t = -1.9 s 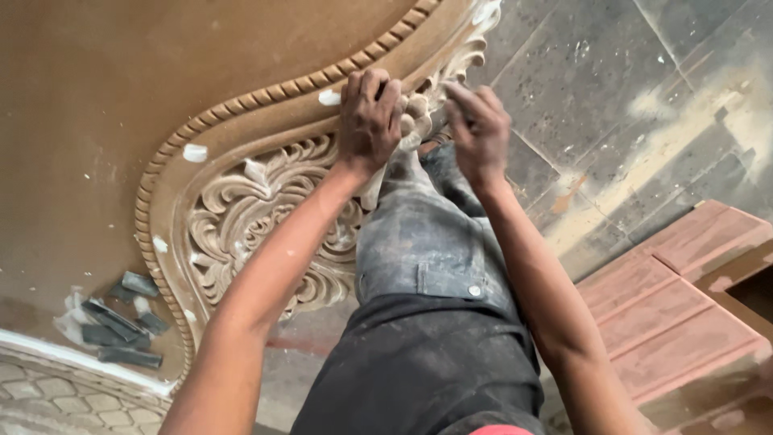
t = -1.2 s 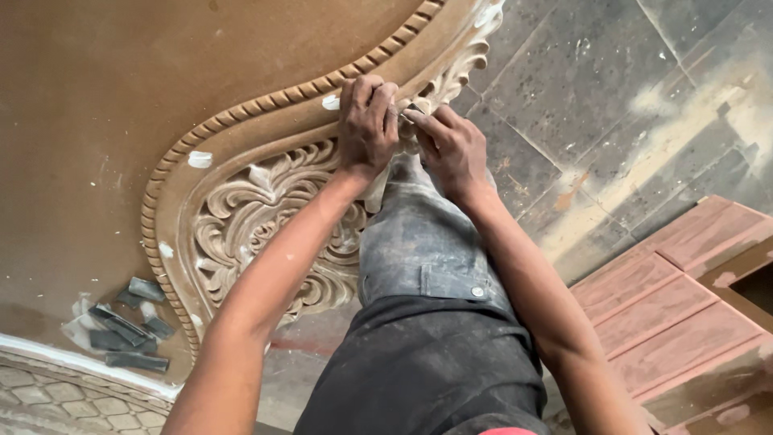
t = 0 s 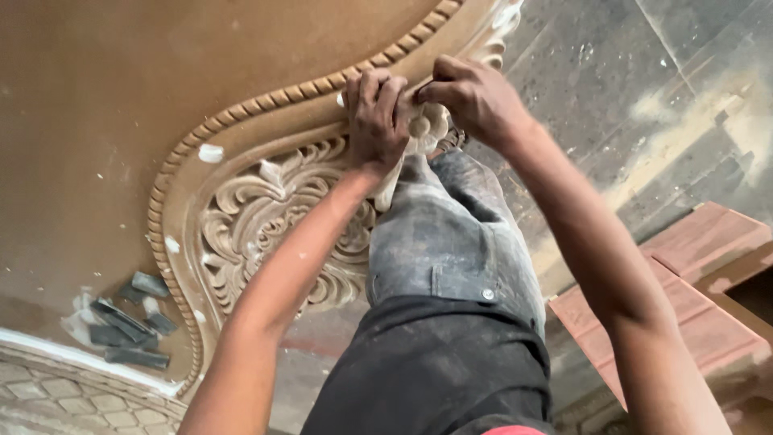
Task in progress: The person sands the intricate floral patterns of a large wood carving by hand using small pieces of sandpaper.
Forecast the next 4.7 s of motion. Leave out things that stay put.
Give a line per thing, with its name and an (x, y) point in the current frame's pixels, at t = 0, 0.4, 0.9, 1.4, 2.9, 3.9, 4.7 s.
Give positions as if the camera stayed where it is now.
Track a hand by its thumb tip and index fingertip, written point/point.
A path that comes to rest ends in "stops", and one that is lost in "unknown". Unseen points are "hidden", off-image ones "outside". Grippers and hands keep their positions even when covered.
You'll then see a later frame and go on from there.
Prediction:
small folded dark sandpaper piece: (422, 92) (581, 25) (544, 98) (548, 98) (578, 137) (536, 131) (501, 112)
left hand: (403, 97)/(404, 84) (438, 118)/(451, 86) (486, 86)/(497, 31) (503, 162)/(506, 131) (534, 189)/(534, 166) (516, 193)/(511, 177) (468, 160)/(467, 151)
right hand: (438, 71)/(425, 87) (583, 29)/(569, 31) (544, 112)/(544, 98) (556, 105)/(552, 93) (586, 146)/(589, 123) (539, 135)/(540, 121) (497, 116)/(501, 108)

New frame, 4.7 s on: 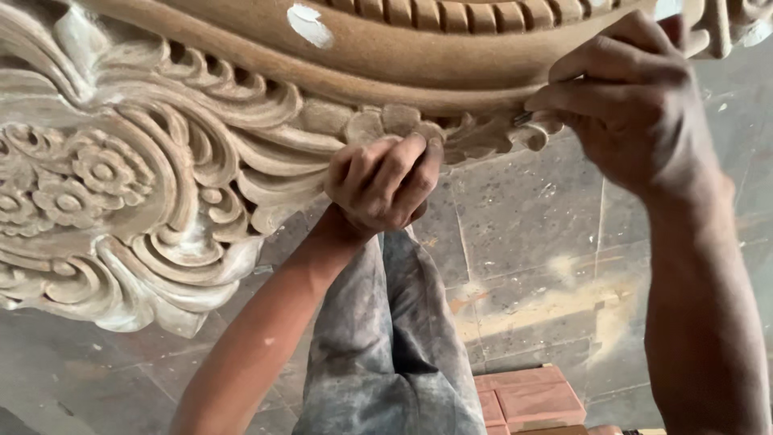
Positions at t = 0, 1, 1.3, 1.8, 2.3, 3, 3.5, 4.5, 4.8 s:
small folded dark sandpaper piece: (525, 117) (543, 186) (523, 154) (474, 127) (486, 215) (471, 248) (472, 256) (465, 248) (461, 246)
left hand: (428, 158)/(436, 140) (427, 147)/(439, 142) (427, 148)/(439, 144) (438, 152)/(444, 145) (437, 193)/(449, 172) (455, 264)/(484, 227) (464, 260)/(470, 245) (462, 270)/(459, 220) (456, 258)/(452, 216)
right hand: (517, 119)/(529, 110) (541, 185)/(558, 171) (529, 147)/(539, 145) (487, 111)/(484, 128) (488, 226)/(492, 201) (467, 259)/(468, 245) (473, 260)/(474, 249) (482, 264)/(517, 235) (487, 252)/(480, 236)

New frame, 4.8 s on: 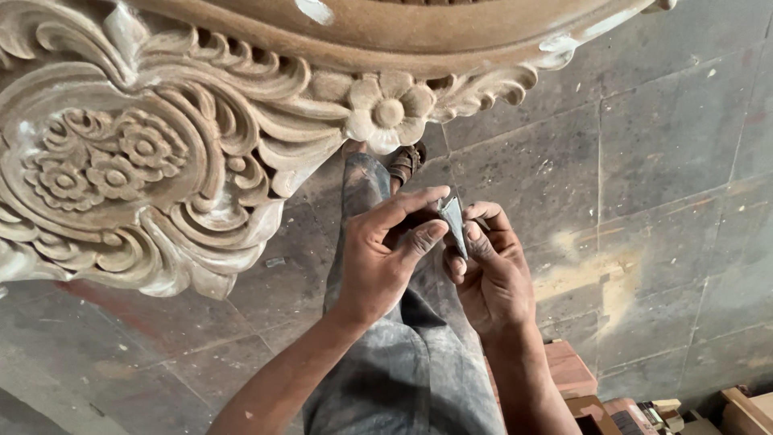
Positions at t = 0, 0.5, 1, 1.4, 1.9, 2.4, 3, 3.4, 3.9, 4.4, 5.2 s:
small folded dark sandpaper piece: (453, 222) (454, 214) (455, 205) (473, 223) (478, 219) (475, 234) (462, 207) (468, 173) (458, 168) (494, 168) (457, 155)
left hand: (447, 231)/(444, 194) (445, 222)/(458, 191) (442, 210)/(446, 200) (453, 225)/(468, 221) (457, 223)/(471, 225) (458, 232)/(453, 237) (444, 199)/(437, 187) (379, 150)/(383, 143) (383, 152)/(385, 143) (377, 142)/(385, 140) (379, 138)/(385, 131)
right hand: (477, 229)/(471, 215) (470, 220)/(473, 199) (475, 224)/(466, 210) (467, 245)/(477, 208) (457, 247)/(466, 212) (456, 234)/(470, 213) (456, 204)/(462, 190) (457, 167)/(456, 160) (458, 164)/(460, 162) (489, 169)/(495, 161) (457, 150)/(458, 148)

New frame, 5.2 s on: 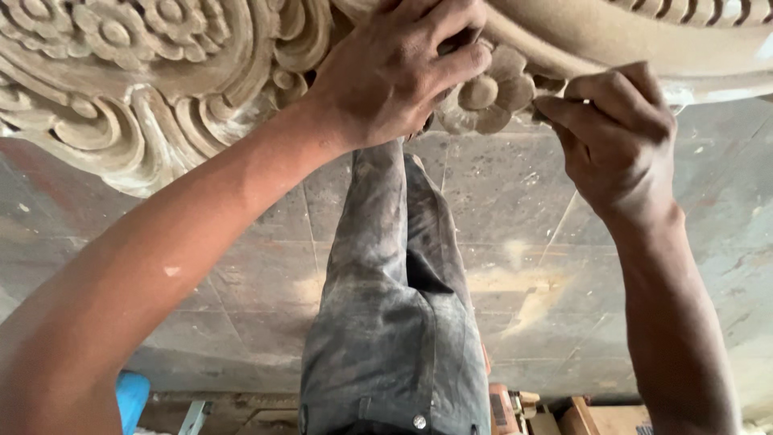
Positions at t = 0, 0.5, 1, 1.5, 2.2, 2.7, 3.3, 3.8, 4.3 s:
small folded dark sandpaper piece: (539, 112) (659, 106) (568, 61) (516, 44) (448, 155) (449, 178) (448, 147) (485, 145) (475, 144)
left hand: (460, 63)/(473, 57) (447, 46)/(461, 46) (439, 42)/(452, 35) (451, 58)/(452, 30) (463, 8)/outside (321, 72)/outside (40, 20)/outside (380, 265)/(389, 199) (234, 215)/(245, 194)
right hand: (540, 107)/(544, 104) (632, 94)/(621, 83) (571, 67)/(578, 60) (517, 49)/(523, 38) (446, 153)/(441, 154) (435, 183)/(446, 166) (435, 170)/(466, 132) (470, 157)/(511, 120) (460, 157)/(502, 124)

